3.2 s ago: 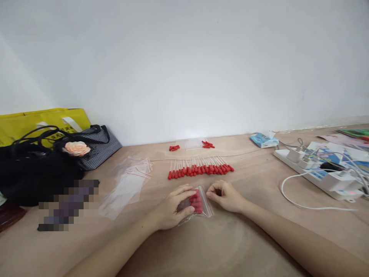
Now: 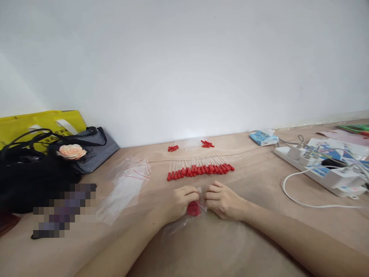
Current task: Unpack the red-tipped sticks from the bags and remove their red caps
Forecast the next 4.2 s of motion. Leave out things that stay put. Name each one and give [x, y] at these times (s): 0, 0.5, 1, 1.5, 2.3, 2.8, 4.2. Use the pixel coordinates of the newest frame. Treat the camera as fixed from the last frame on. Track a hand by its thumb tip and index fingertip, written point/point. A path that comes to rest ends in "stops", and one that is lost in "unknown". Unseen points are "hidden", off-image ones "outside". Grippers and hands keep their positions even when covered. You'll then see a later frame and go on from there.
bunch of red-capped droppers: [193, 211] [196, 213] [195, 210] [197, 210] [207, 197] [207, 183] hidden
pair of red-capped droppers: [192, 205] [195, 201] [194, 200] [195, 199] [191, 197] stops
left hand: [192, 197]/[199, 204] [189, 218]/[194, 199] [189, 210]/[193, 199] [189, 211]/[194, 199] [186, 209]/[191, 198] [189, 186]/[191, 190] unknown
right hand: [207, 207]/[210, 211] [206, 202]/[203, 203] [203, 221]/[203, 204] [205, 220]/[205, 205] [212, 199]/[211, 192] [211, 188]/[209, 185] [211, 196]/[206, 195]

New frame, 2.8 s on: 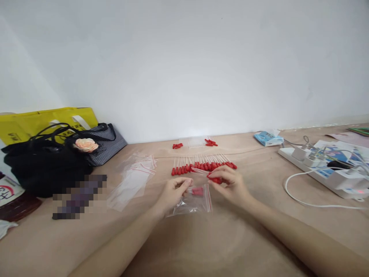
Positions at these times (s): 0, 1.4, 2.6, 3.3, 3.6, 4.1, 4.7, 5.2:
bunch of red-capped droppers: [209, 177] hidden [177, 166] stops
pair of red-capped droppers: [194, 192] [194, 192] [196, 193] [201, 199] [214, 199] [224, 183] [199, 184] [169, 163]
right hand: [213, 181]/[211, 179] [212, 190]/[208, 189] [200, 202]/[200, 193] [203, 208]/[208, 199] [221, 206]/[220, 197] [231, 183]/[231, 177] [208, 199]/[197, 197] [215, 192]/[207, 187]

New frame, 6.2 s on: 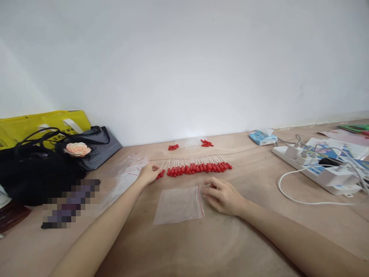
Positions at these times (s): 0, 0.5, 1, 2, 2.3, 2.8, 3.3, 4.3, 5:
clear zip bag: [180, 205] [180, 205] [185, 205] [119, 198] [115, 200] [110, 205] hidden hidden hidden
red dropper cap: hidden hidden [161, 176] [161, 176] [161, 176] [159, 173] [180, 184] [188, 183] [189, 185]
clear glass dropper tube: hidden hidden [166, 166] [166, 166] [166, 166] [165, 165] [192, 183] [195, 182] [196, 184]
left hand: [163, 170]/[160, 171] [164, 168]/[163, 171] [184, 207]/[186, 190] [134, 191]/[133, 180] [142, 186]/[143, 181] [160, 175]/[161, 172] [177, 187]/[181, 181] [188, 185]/[192, 180] [187, 186]/[190, 186]
right hand: [208, 196]/[202, 194] [208, 196]/[203, 194] [201, 222]/[192, 215] [205, 216]/[196, 202] [204, 214]/[196, 199] [204, 215]/[195, 199] [207, 189]/[202, 173] [196, 184]/[192, 180] [195, 186]/[193, 184]

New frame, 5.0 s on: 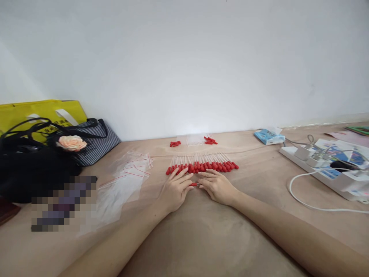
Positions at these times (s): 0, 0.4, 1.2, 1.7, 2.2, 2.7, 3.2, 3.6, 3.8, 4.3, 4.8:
red dropper cap: [193, 185] [193, 186] [176, 179] [159, 171] [163, 177] stops
clear glass dropper tube: [201, 185] [200, 185] [202, 182] [199, 175] [195, 181] [197, 184] stops
red dropper cap: [168, 172] [168, 172] [168, 172] [168, 172] [168, 172] [168, 172] [168, 169] [166, 166] [177, 178] [194, 192] [194, 192]
clear glass dropper tube: [172, 162] [172, 162] [172, 162] [172, 162] [172, 162] [172, 162] [171, 160] [171, 156] [185, 170] [204, 191] [201, 192]
left hand: [191, 186]/[194, 186] [189, 187]/[194, 186] [174, 180]/[177, 177] [160, 172]/[160, 168] [163, 174]/[162, 171] [168, 172]/[165, 170] [168, 169]/[165, 173] [163, 167]/[163, 171] [172, 180]/[172, 181] [190, 194]/[194, 192] [195, 195]/[198, 186]
right hand: [200, 187]/[197, 184] [200, 187]/[198, 186] [207, 183]/[201, 177] [209, 181]/[199, 178] [196, 195]/[194, 193] [200, 196]/[196, 187] [210, 192]/[205, 190] [211, 191]/[205, 187] [212, 187]/[206, 175] [205, 194]/[199, 186] [203, 193]/[198, 188]

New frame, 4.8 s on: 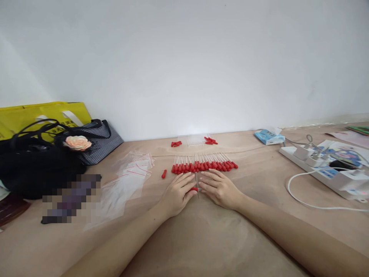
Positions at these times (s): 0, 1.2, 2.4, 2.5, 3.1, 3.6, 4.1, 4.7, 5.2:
red dropper cap: [194, 189] [186, 189] [158, 173] [158, 174] [161, 174] hidden hidden [161, 174] [161, 174]
clear glass dropper tube: [201, 189] [205, 188] [198, 180] [198, 181] [203, 178] [206, 185] stops
red dropper cap: hidden [173, 170] [173, 170] [173, 170] [173, 170] [172, 168] [172, 167] [186, 187] [189, 190]
clear glass dropper tube: hidden hidden hidden hidden [174, 160] [174, 159] [174, 158] [199, 185] [200, 190]
left hand: [195, 193]/[198, 184] [187, 191]/[189, 192] [164, 171]/[161, 171] [164, 171]/[161, 171] [164, 172]/[162, 172] [178, 167]/[174, 169] [173, 166]/[171, 166] [179, 187]/[180, 191] [190, 195]/[192, 184]
right hand: [203, 191]/[198, 186] [209, 190]/[205, 190] [197, 191]/[197, 187] [197, 193]/[195, 184] [205, 195]/[200, 186] [210, 179]/[213, 189] [211, 176]/[218, 189] [203, 190]/[198, 176] [199, 193]/[194, 190]

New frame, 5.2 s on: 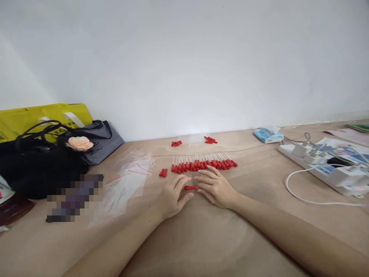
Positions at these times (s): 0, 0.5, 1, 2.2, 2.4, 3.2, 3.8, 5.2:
red dropper cap: [190, 188] [193, 191] [193, 193] [155, 172] [156, 173] stops
clear glass dropper tube: [200, 188] [200, 191] [200, 192] hidden hidden [208, 184] [207, 181] hidden
red dropper cap: [172, 168] [172, 168] [172, 168] [172, 168] [172, 168] [179, 177] [184, 185] [192, 191]
clear glass dropper tube: [174, 159] [174, 159] [174, 159] [174, 159] [174, 159] [172, 158] [195, 185] [199, 190]
left hand: [190, 193]/[192, 182] [192, 194]/[194, 192] [191, 194]/[191, 196] [162, 171]/[159, 172] [161, 169]/[160, 172] [173, 162]/[168, 165] [186, 183]/[184, 185] [193, 193]/[194, 193]
right hand: [199, 191]/[194, 188] [202, 191]/[197, 191] [202, 192]/[200, 192] [197, 182]/[197, 183] [194, 186]/[197, 183] [213, 178]/[211, 176] [208, 185]/[203, 173] [202, 192]/[200, 190]

